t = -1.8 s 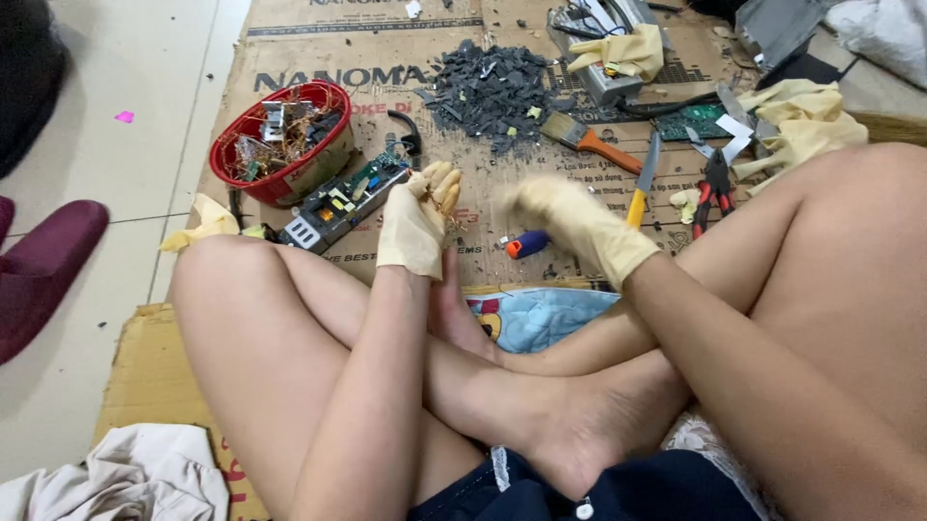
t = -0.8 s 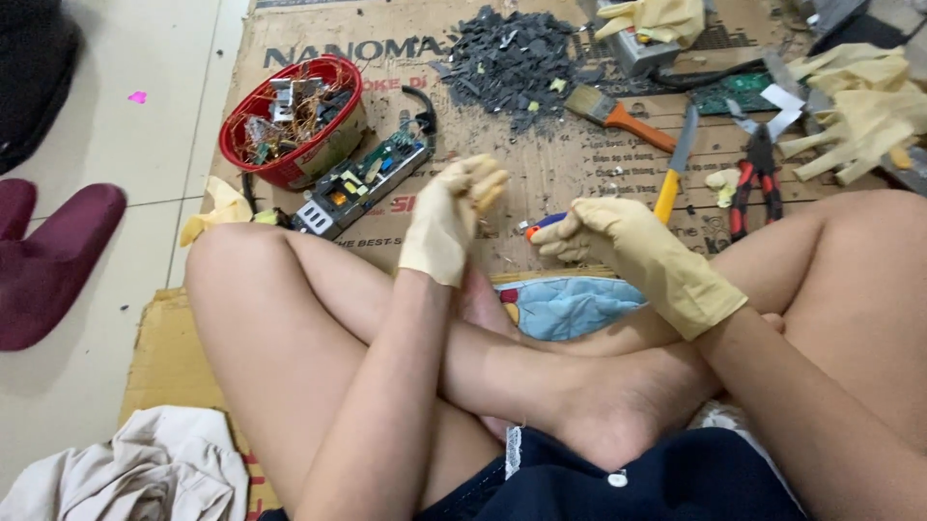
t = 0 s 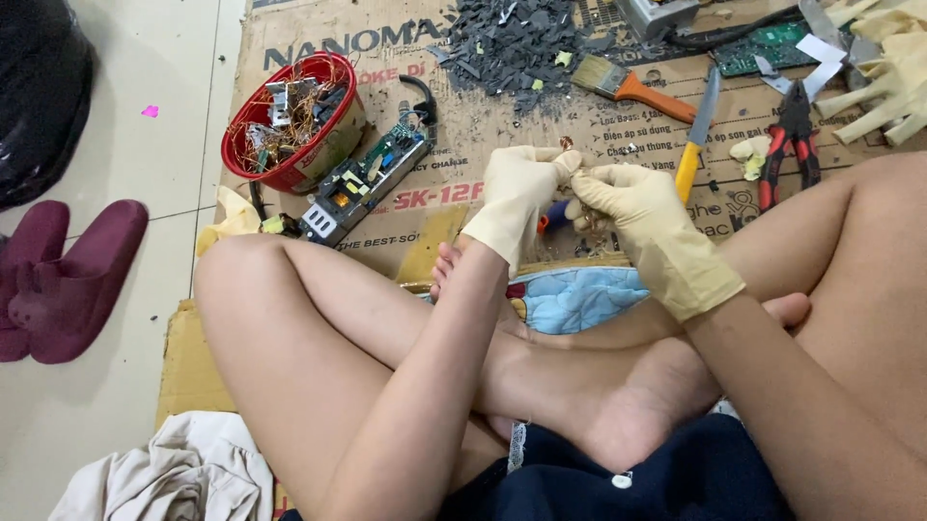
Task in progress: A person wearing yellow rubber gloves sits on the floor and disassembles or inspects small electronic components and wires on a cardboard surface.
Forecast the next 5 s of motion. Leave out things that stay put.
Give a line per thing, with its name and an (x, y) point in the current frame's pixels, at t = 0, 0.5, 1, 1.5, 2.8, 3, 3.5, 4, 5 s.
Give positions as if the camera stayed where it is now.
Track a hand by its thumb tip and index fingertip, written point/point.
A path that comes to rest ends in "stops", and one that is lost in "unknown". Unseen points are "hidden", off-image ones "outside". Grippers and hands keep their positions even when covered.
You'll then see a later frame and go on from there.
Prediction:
small copper wire coil component: (568, 153) (566, 176) (557, 191) (544, 166) (542, 165) (568, 166) (569, 169) (595, 178) (624, 172)
left hand: (580, 159)/(570, 158) (557, 163)/(550, 168) (539, 189)/(531, 186) (543, 180)/(540, 181) (532, 171)/(533, 180) (537, 171)/(544, 182) (573, 202)/(570, 196) (583, 215)/(602, 216) (614, 204)/(621, 222)
right hand: (572, 179)/(576, 186) (574, 180)/(576, 194) (571, 185)/(573, 200) (555, 196)/(563, 195) (543, 173)/(538, 165) (555, 160)/(553, 154) (567, 153)/(562, 158) (607, 157)/(590, 148) (629, 188)/(621, 177)

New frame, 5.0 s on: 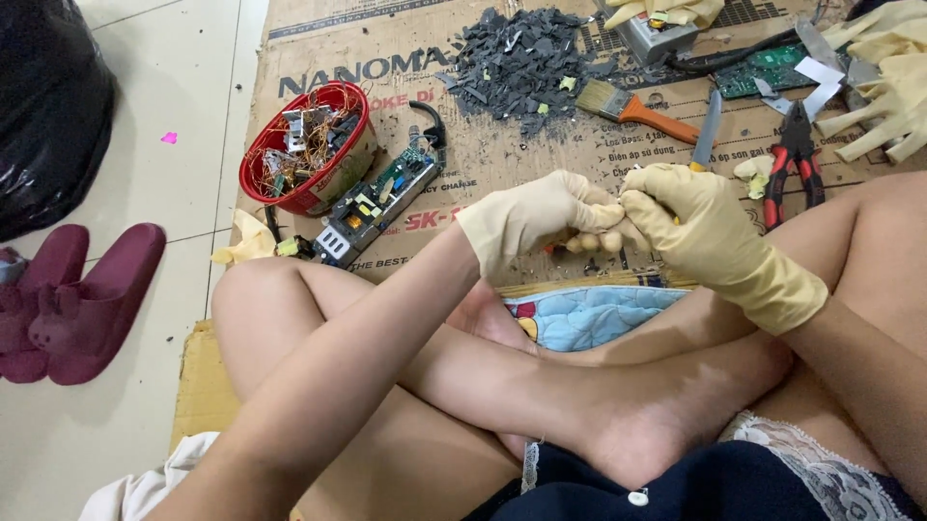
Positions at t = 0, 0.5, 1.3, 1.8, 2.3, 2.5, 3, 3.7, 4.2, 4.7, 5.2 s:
small copper wire coil component: (627, 185) (631, 195) (608, 191) (624, 193) (632, 177) (636, 156) (625, 165) (620, 176) (601, 181) (605, 188) (573, 183)
left hand: (618, 216)/(626, 234) (617, 213)/(616, 223) (606, 216)/(608, 216) (624, 218)/(618, 207) (643, 166)/(617, 193) (646, 158)/(610, 178) (605, 153)/(591, 180) (608, 177)/(585, 197) (589, 189)/(573, 196) (602, 178)/(566, 193) (572, 170)/(565, 199)
right hand: (632, 200)/(624, 189) (631, 188)/(670, 216) (604, 195)/(611, 193) (629, 197)/(629, 204) (640, 183)/(635, 220) (642, 168)/(639, 196) (639, 170)/(633, 186) (620, 185)/(623, 206) (599, 195)/(608, 212) (599, 197)/(591, 206) (577, 179)/(577, 170)

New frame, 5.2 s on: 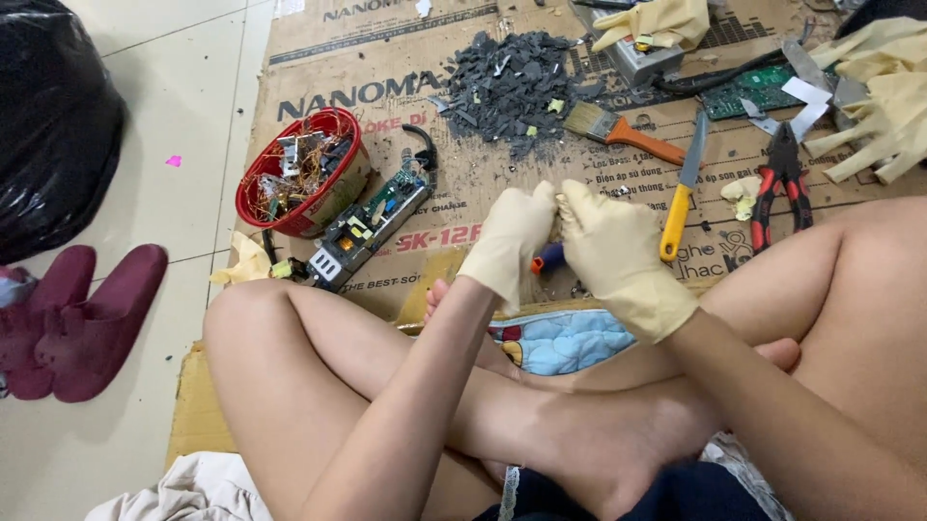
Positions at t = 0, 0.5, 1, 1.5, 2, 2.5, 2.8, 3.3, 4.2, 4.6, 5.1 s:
small copper wire coil component: (559, 203) (552, 210) (540, 218) (549, 219) (542, 214) (539, 215) (543, 223) (552, 231) (551, 223) (552, 227) (554, 231)
left hand: (557, 190)/(554, 217) (539, 205)/(551, 214) (533, 203)/(538, 224) (557, 225)/(550, 231) (534, 212)/(555, 239) (531, 206)/(547, 247) (543, 217)/(554, 243) (554, 236)/(565, 242) (550, 221)/(555, 235) (577, 259)/(575, 249) (564, 237)/(565, 243)
right hand: (561, 200)/(562, 191) (555, 185)/(555, 199) (537, 195)/(540, 198) (557, 198)/(550, 210) (541, 189)/(540, 209) (532, 214)/(532, 227) (535, 215)/(535, 226) (548, 211)/(547, 231) (550, 204)/(544, 222) (547, 240)/(544, 243) (554, 220)/(558, 226)

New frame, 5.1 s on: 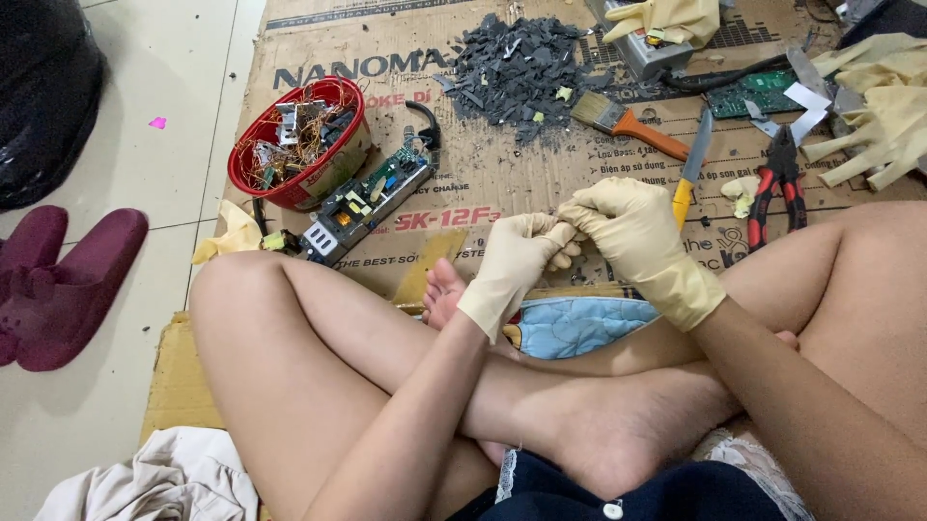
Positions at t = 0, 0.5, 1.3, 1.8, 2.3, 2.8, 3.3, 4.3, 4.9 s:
left hand: (569, 227)/(569, 233) (570, 221)/(573, 226) (563, 204)/(569, 240) (566, 218)/(568, 234) (562, 239)/(556, 246) (580, 234)/(575, 235) (577, 240)/(575, 248) (575, 218)/(565, 233) (552, 205)/(555, 216)
right hand: (564, 208)/(568, 215) (563, 210)/(567, 211) (574, 189)/(586, 199) (548, 203)/(565, 215) (543, 212)/(565, 228) (561, 199)/(574, 221) (556, 206)/(567, 219) (571, 198)/(565, 200) (562, 195)/(559, 214)

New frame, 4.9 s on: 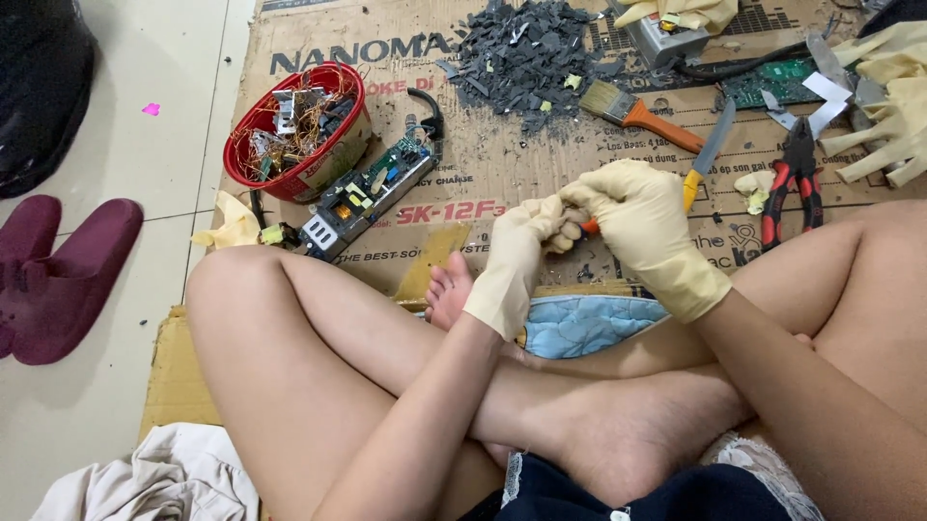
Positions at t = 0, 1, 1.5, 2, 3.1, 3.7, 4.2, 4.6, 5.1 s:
small copper wire coil component: (566, 203) (565, 210) (565, 220) (592, 209) (578, 209) (566, 221) (562, 215) (575, 208) (601, 201)
left hand: (560, 197)/(564, 209) (555, 197)/(570, 217) (561, 219)/(565, 211) (585, 204)/(590, 219) (576, 209)/(597, 218) (562, 208)/(558, 225) (550, 203)/(539, 229) (564, 198)/(571, 214) (596, 216)/(596, 226)
right hand: (572, 188)/(570, 208) (572, 202)/(578, 203) (567, 201)/(579, 197) (598, 174)/(604, 194) (591, 186)/(595, 188) (569, 222)/(574, 210) (566, 228)/(578, 230) (580, 200)/(590, 215) (609, 177)/(604, 197)

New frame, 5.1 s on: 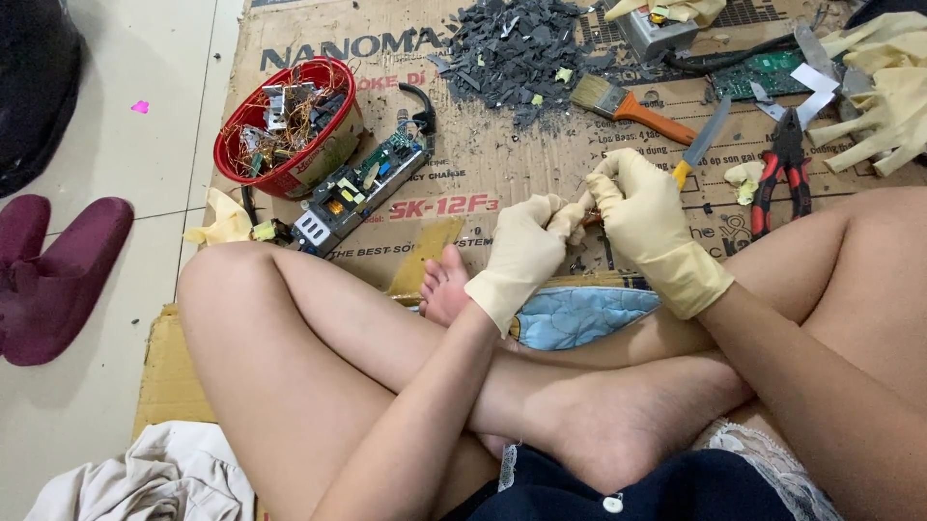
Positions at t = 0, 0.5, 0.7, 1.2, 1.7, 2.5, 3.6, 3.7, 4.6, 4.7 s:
small copper wire coil component: (588, 197) (561, 210) (551, 214) (548, 217) (557, 217) (591, 200) (578, 209) (586, 205) (588, 212) (577, 216)
left hand: (584, 212)/(584, 222) (546, 207)/(553, 211) (547, 212)/(548, 223) (545, 223)/(551, 211) (560, 230)/(559, 214) (605, 225)/(582, 217) (570, 218)/(559, 229) (582, 217)/(569, 225) (575, 224)/(592, 225) (568, 222)/(577, 226)
right hand: (595, 173)/(591, 192) (569, 181)/(575, 209) (561, 204)/(559, 210) (550, 209)/(569, 221) (554, 206)/(573, 219) (587, 173)/(597, 179) (582, 184)/(579, 198) (585, 186)/(585, 198) (575, 178)/(591, 185) (560, 189)/(577, 199)

